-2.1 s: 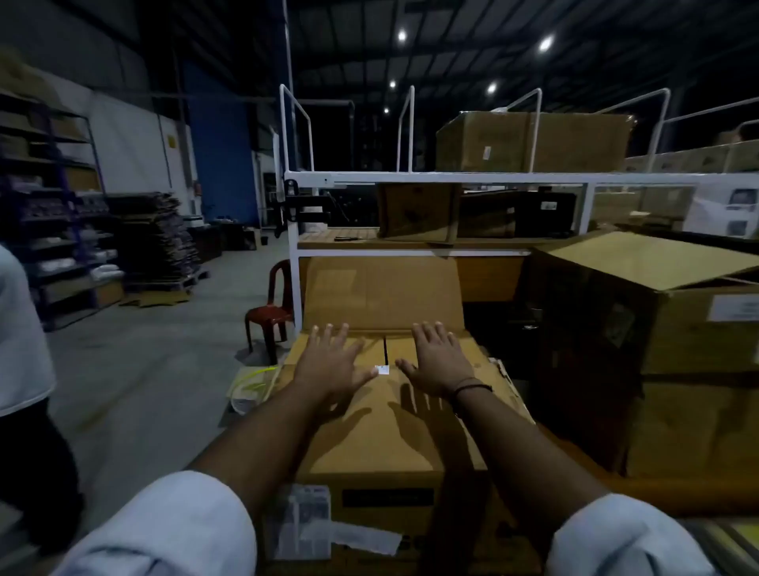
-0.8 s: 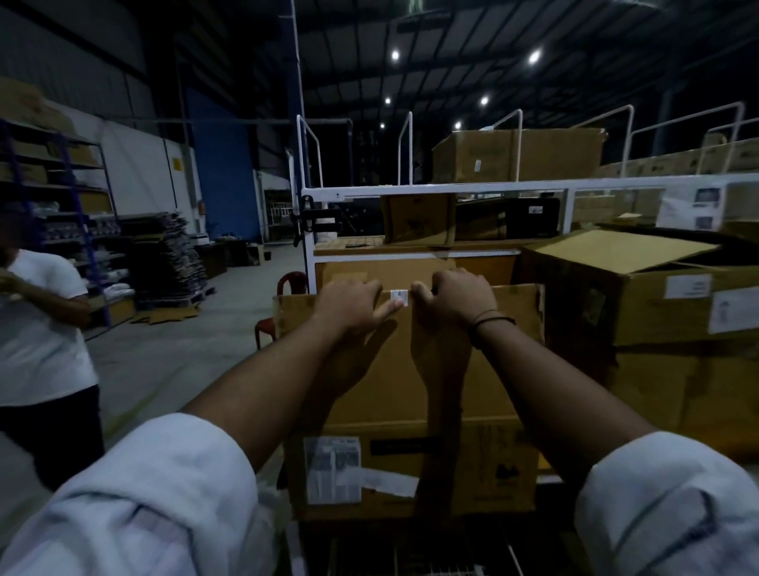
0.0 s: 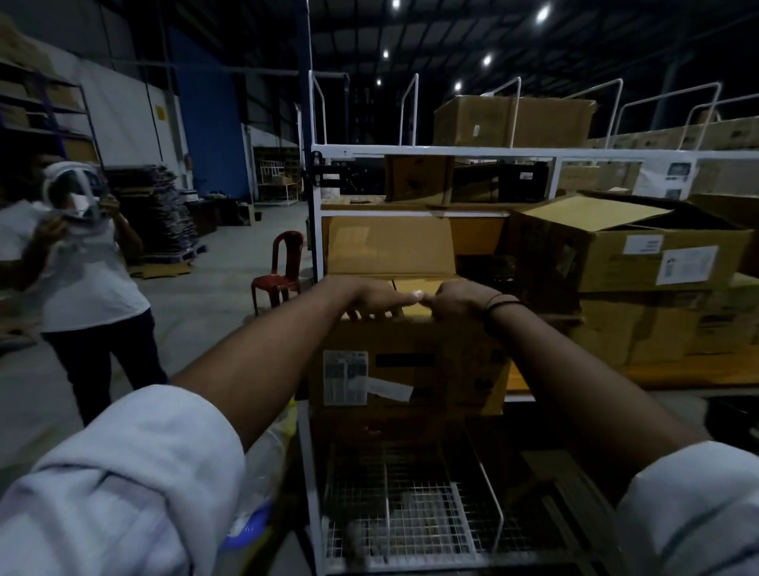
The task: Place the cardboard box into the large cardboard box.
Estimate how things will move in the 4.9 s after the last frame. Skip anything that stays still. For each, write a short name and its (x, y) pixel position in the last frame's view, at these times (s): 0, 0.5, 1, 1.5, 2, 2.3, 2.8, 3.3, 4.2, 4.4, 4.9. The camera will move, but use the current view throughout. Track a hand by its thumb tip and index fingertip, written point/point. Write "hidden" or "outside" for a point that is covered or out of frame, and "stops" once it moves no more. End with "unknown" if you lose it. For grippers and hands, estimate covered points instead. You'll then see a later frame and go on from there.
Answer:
large brown cardboard box: (406, 350) (405, 340) (406, 338) (416, 335) (406, 332) (400, 338) (402, 343) (388, 332) (391, 345) stops
left hand: (421, 294)/(398, 317) (395, 392)/(392, 359) (389, 348)/(389, 335) (387, 331)/(386, 318) (321, 319)/(316, 304) (321, 330)/(315, 314) (358, 331)/(346, 322) (431, 326)/(424, 317) (459, 347)/(428, 360) (457, 351)/(427, 361) (424, 353)/(393, 349)
right hand: (418, 295)/(435, 316) (415, 391)/(421, 353) (391, 340)/(401, 331) (381, 258)/(377, 256) (308, 296)/(308, 291) (298, 306)/(299, 302) (369, 333)/(385, 317) (445, 303)/(458, 292) (480, 332)/(504, 320) (480, 335)/(503, 323) (442, 330)/(451, 340)

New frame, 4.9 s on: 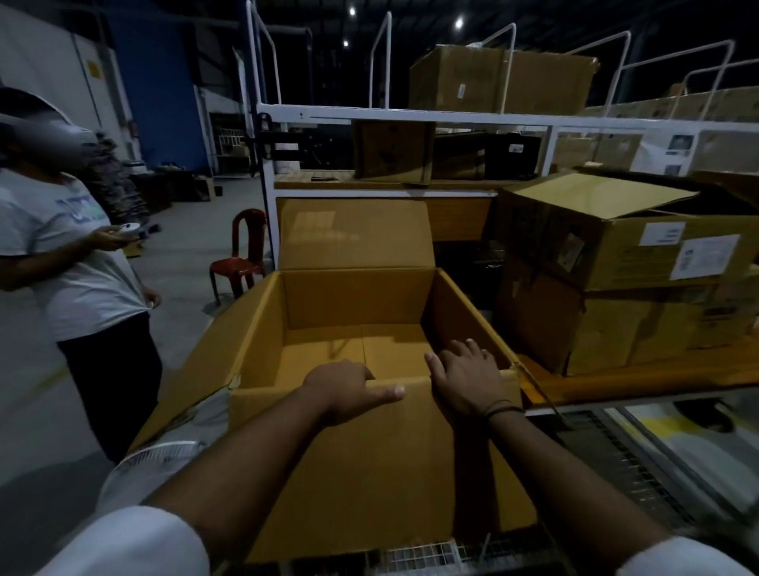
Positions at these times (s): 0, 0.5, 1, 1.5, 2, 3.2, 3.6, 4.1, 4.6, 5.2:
large brown cardboard box: (362, 362) (362, 364) (364, 360) (362, 359) (362, 360) (345, 334) stops
left hand: (406, 391)/(366, 375) (379, 410)/(349, 396) (363, 422)/(338, 382) (342, 418)/(310, 391) (342, 421)/(313, 390) (443, 341)/(430, 346) (548, 310)/(536, 307) (623, 266)/(618, 227) (610, 236)/(620, 211) (560, 239)/(568, 217)
right hand: (428, 352)/(438, 359) (365, 396)/(392, 385) (378, 400)/(404, 384) (387, 400)/(426, 394) (400, 397)/(426, 391) (462, 342)/(458, 334) (575, 303)/(577, 298) (641, 288)/(648, 281) (646, 278)/(655, 270) (664, 288)/(679, 279)

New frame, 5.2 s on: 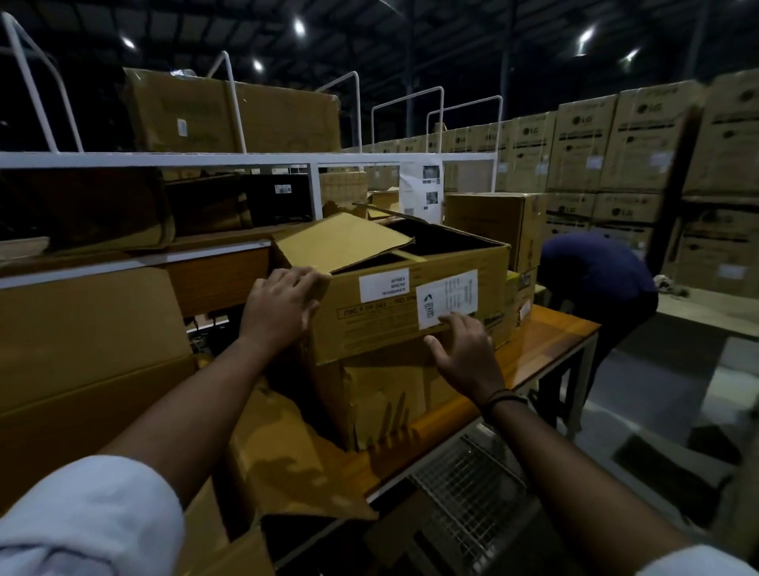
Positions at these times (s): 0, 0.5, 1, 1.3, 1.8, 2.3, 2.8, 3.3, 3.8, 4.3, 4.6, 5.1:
smaller cardboard box with white labels: (394, 285) (375, 293) (375, 293) (375, 298) (273, 325) (217, 352) (173, 384) (1, 484) outside outside (43, 521) (45, 525)
left hand: (314, 304)/(317, 275) (267, 319)/(255, 272) (293, 325)/(264, 273) (286, 328)/(255, 278) (128, 389)/(83, 322) outside outside outside outside outside outside outside
right hand: (427, 338)/(441, 322) (433, 322)/(488, 263) (434, 327)/(484, 269) (432, 334)/(485, 278) (332, 375)/(394, 298) (275, 420)/(353, 323) (233, 480)/(333, 347) (84, 561)/(182, 392) outside/(152, 444) outside/(167, 474) outside/(194, 458) outside/(202, 466)

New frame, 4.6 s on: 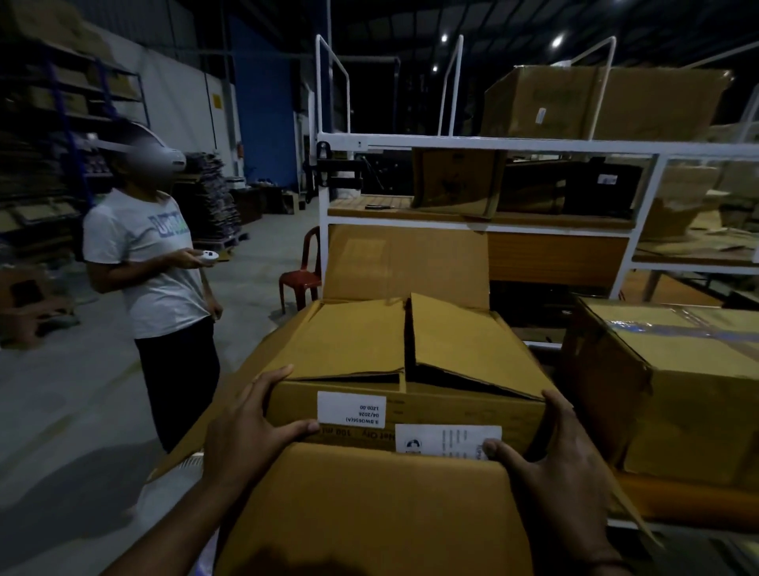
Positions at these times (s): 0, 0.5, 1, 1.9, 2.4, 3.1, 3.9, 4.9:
smaller cardboard box with white labels: (406, 378) (407, 382) (407, 385) (413, 381) (409, 381) (409, 381) (420, 383) (370, 375)
left hand: (322, 427)/(291, 368) (325, 431)/(294, 374) (331, 423)/(306, 423) (425, 441)/(429, 434) (555, 454)/(542, 418) (609, 475)/(568, 397) (459, 394)/(429, 364) (267, 345)/(273, 335)
right hand: (483, 447)/(545, 390) (487, 449)/(543, 399) (475, 434)/(495, 422) (575, 374)/(567, 343) (552, 395)/(560, 394) (564, 403)/(550, 392) (478, 389)/(482, 361) (264, 353)/(270, 338)

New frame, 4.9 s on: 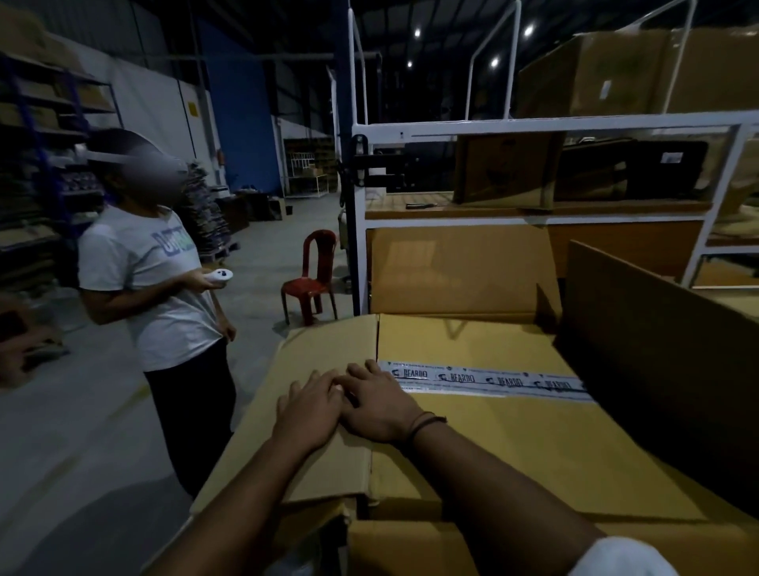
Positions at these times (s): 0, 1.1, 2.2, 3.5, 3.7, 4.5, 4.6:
smaller cardboard box with white labels: (468, 410) (486, 410) (526, 415) (521, 458) stops
left hand: (335, 383)/(334, 368) (461, 407)/(436, 395) (559, 312)/(512, 352) outside/(482, 511) outside/(473, 530) outside/(453, 547) outside/(449, 539)
right hand: (339, 396)/(337, 374) (510, 418)/(528, 417) (558, 370)/(574, 333) outside/(578, 504) outside/(575, 508) outside/(597, 511) outside/(600, 506)

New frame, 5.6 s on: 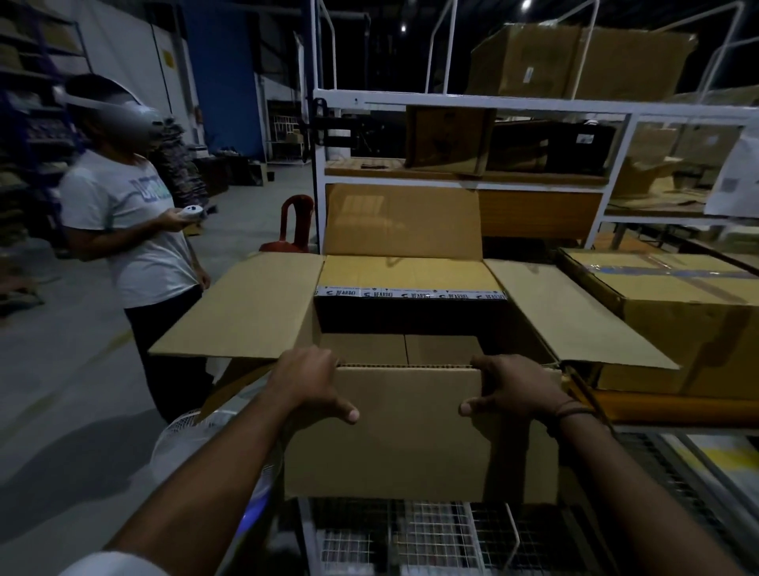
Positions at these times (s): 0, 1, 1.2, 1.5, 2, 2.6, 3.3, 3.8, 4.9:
smaller cardboard box with white labels: (412, 347) (408, 343) (408, 343) (413, 337) (414, 299) (405, 289) stops
left hand: (362, 414)/(332, 381) (375, 336)/(353, 371) (397, 338)/(388, 356) (398, 318)/(394, 310) (394, 244)/(395, 221) (382, 264)/(389, 237) (361, 276)/(376, 240) (367, 276)/(377, 242) (403, 263)/(401, 236)
right hand: (457, 404)/(467, 368) (454, 329)/(470, 360) (443, 322)/(454, 338) (441, 310)/(449, 316) (439, 246)/(447, 228) (428, 264)/(434, 242) (446, 266)/(452, 246) (408, 259)/(412, 244) (464, 261)/(473, 239)

